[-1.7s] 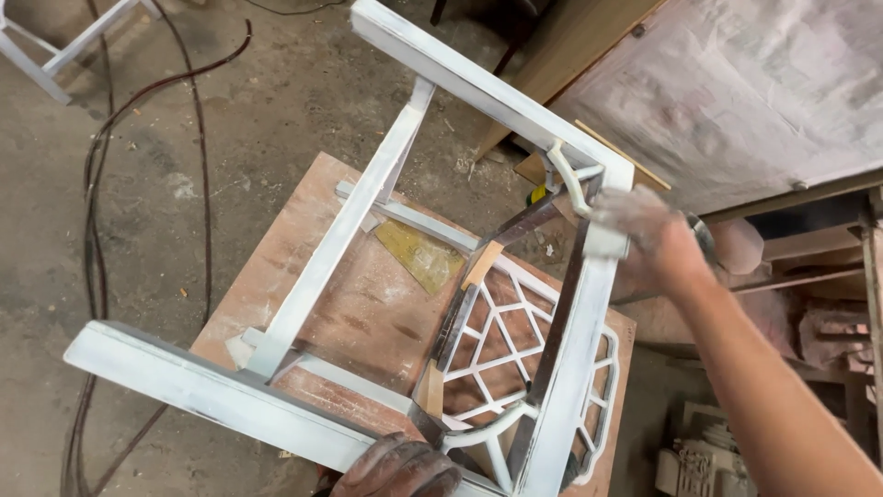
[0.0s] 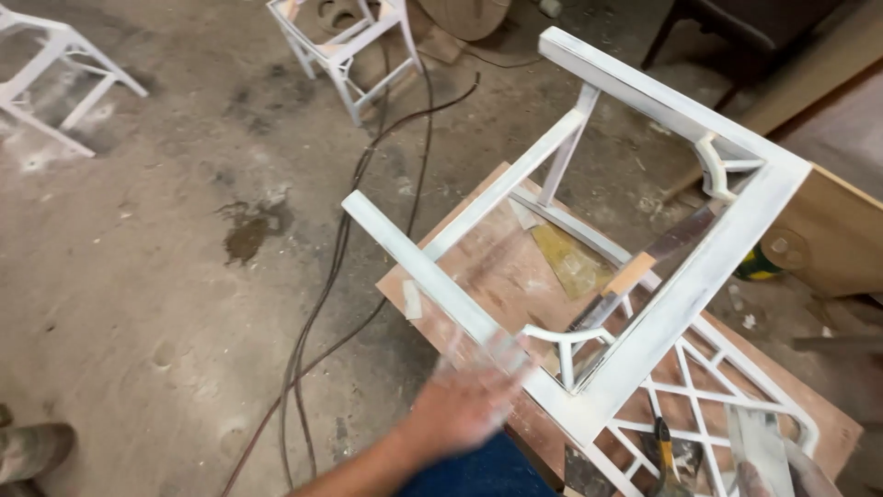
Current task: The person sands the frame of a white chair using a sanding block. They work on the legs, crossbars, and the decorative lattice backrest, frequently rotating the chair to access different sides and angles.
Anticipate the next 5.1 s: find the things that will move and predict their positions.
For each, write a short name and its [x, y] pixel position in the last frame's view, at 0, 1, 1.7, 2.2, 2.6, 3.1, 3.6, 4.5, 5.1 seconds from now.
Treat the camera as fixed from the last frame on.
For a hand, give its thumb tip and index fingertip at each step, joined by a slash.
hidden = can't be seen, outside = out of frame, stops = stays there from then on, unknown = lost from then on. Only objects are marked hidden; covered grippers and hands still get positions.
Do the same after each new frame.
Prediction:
grey sanding block: hidden outside outside outside outside [432, 292] [466, 323] [533, 403] [365, 218]
left hand: [505, 406]/[522, 354] [400, 313]/[414, 278] [381, 252]/[392, 221] [383, 264]/[385, 250] [372, 250]/[409, 246] [392, 240]/[416, 246] [398, 236]/[421, 240] [399, 221]/[423, 233] [392, 225]/[415, 247]

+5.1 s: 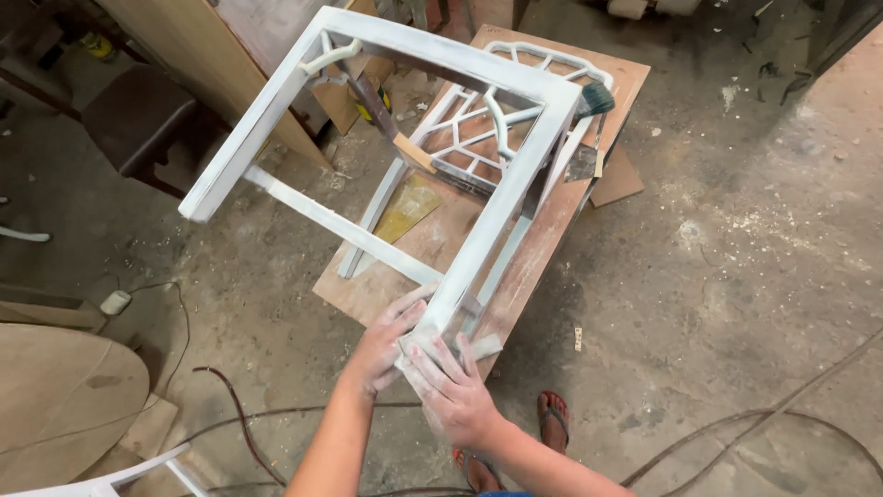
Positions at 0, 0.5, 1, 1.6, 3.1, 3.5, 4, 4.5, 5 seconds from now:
grey sanding block: [418, 353] [477, 303] [424, 360] [469, 291] [482, 377] [702, 263] [480, 376] [343, 345] [384, 334]
left hand: [425, 307]/[439, 289] [430, 312]/[443, 294] [435, 316]/[441, 285] [429, 301]/[418, 276] [454, 314]/[437, 284] [425, 370]/[401, 340] [436, 414]/[480, 345] [338, 354]/[370, 322] [374, 357]/[407, 310]
right hand: [428, 389]/[404, 366] [462, 325]/[460, 293] [420, 376]/[420, 322] [463, 325]/[450, 304] [502, 395]/[477, 378] [719, 257]/[724, 257] [460, 388]/[468, 386] [499, 98]/[516, 72] [509, 92]/[544, 68]

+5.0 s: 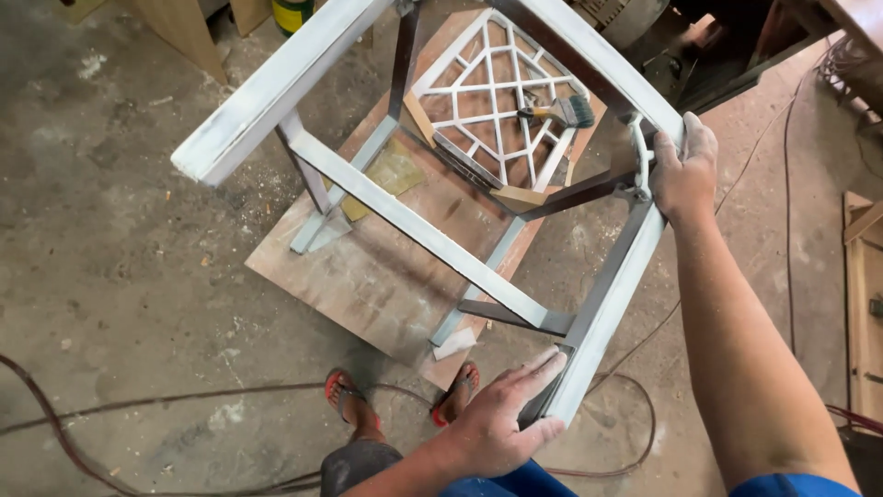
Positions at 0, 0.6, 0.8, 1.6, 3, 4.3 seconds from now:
grey sanding block: [546, 387] [390, 226] [450, 278] [317, 178] [302, 168] [316, 173]
left hand: [561, 422]/[560, 357] [393, 274]/[408, 204] [448, 293]/[458, 248] [322, 201]/[323, 157] [305, 195]/[314, 151] [311, 187]/[331, 147]
right hand: [664, 133]/[689, 117] [665, 135]/[691, 118] [668, 135]/[692, 117] [678, 139]/[687, 135] [667, 112]/[684, 120] [655, 121]/[640, 138]

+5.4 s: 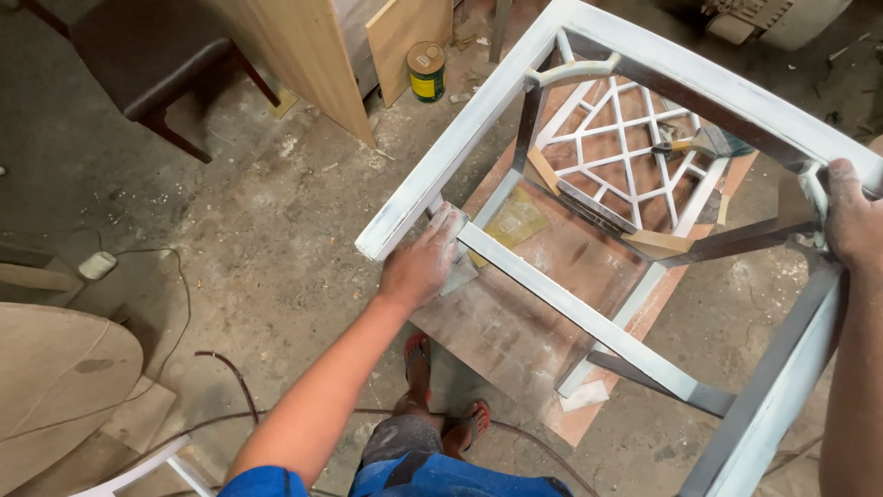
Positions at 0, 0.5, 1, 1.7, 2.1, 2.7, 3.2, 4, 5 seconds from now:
grey sanding block: [451, 237] [447, 239] [453, 235] [547, 286] [546, 288] [453, 232] [478, 243] [467, 238] [521, 406]
left hand: [453, 247]/[456, 212] [446, 258]/[453, 221] [454, 245]/[458, 211] [518, 290]/[554, 264] [521, 294]/[554, 265] [447, 273]/[475, 224] [490, 283]/[503, 240] [487, 278]/[480, 235] [518, 403]/[520, 407]

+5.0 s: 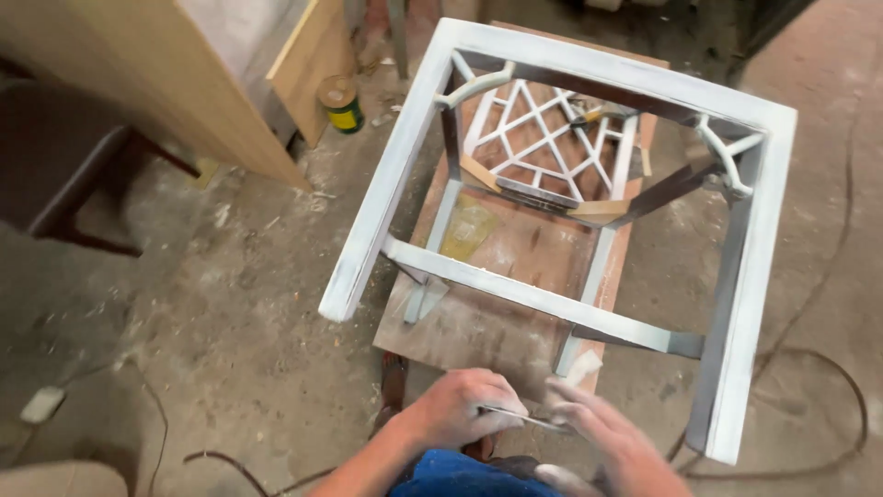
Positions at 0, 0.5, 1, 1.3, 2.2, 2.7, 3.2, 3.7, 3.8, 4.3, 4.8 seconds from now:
grey sanding block: [521, 417] [576, 340] [567, 320] [596, 332] [573, 321] [644, 342] [653, 331] [641, 355] [634, 335] [597, 329] [630, 334]
left hand: [518, 416]/[521, 418] [406, 319]/[410, 271] [354, 212]/[360, 191] [415, 290]/[427, 268] [410, 293]/[423, 269] [410, 295]/[420, 272] [412, 296]/[419, 272] [411, 294]/[425, 266] stops
right hand: [543, 465]/[553, 411] [552, 349]/[577, 316] [547, 337]/[578, 300] [565, 347]/[578, 325] [565, 357]/[570, 318] [615, 365]/[645, 327] [621, 361]/[656, 316] [615, 384]/[638, 334] [621, 375]/[636, 316] [591, 362]/[609, 313] [594, 360]/[617, 318]

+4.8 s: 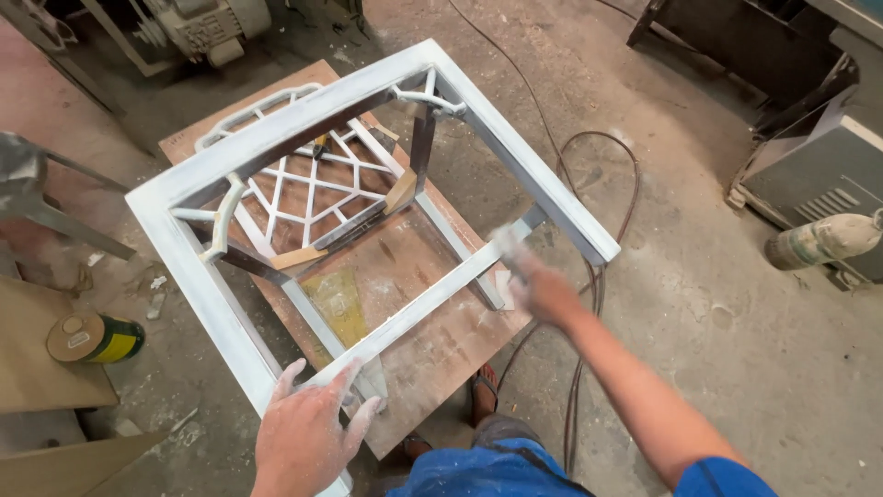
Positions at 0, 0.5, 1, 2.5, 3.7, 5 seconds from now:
grey sanding block: [509, 248] [523, 246] [517, 253] [515, 245] [503, 315] [511, 254]
left hand: [376, 402]/[354, 369] [374, 403]/[355, 365] [377, 403]/[358, 373] [376, 400]/[353, 367] [289, 287]/[289, 254] [293, 302]/[280, 275]
right hand: [512, 285]/[493, 248] [533, 283]/[504, 243] [517, 285]/[503, 249] [506, 272]/[508, 238] [486, 325]/[518, 311] [494, 242]/[529, 242]

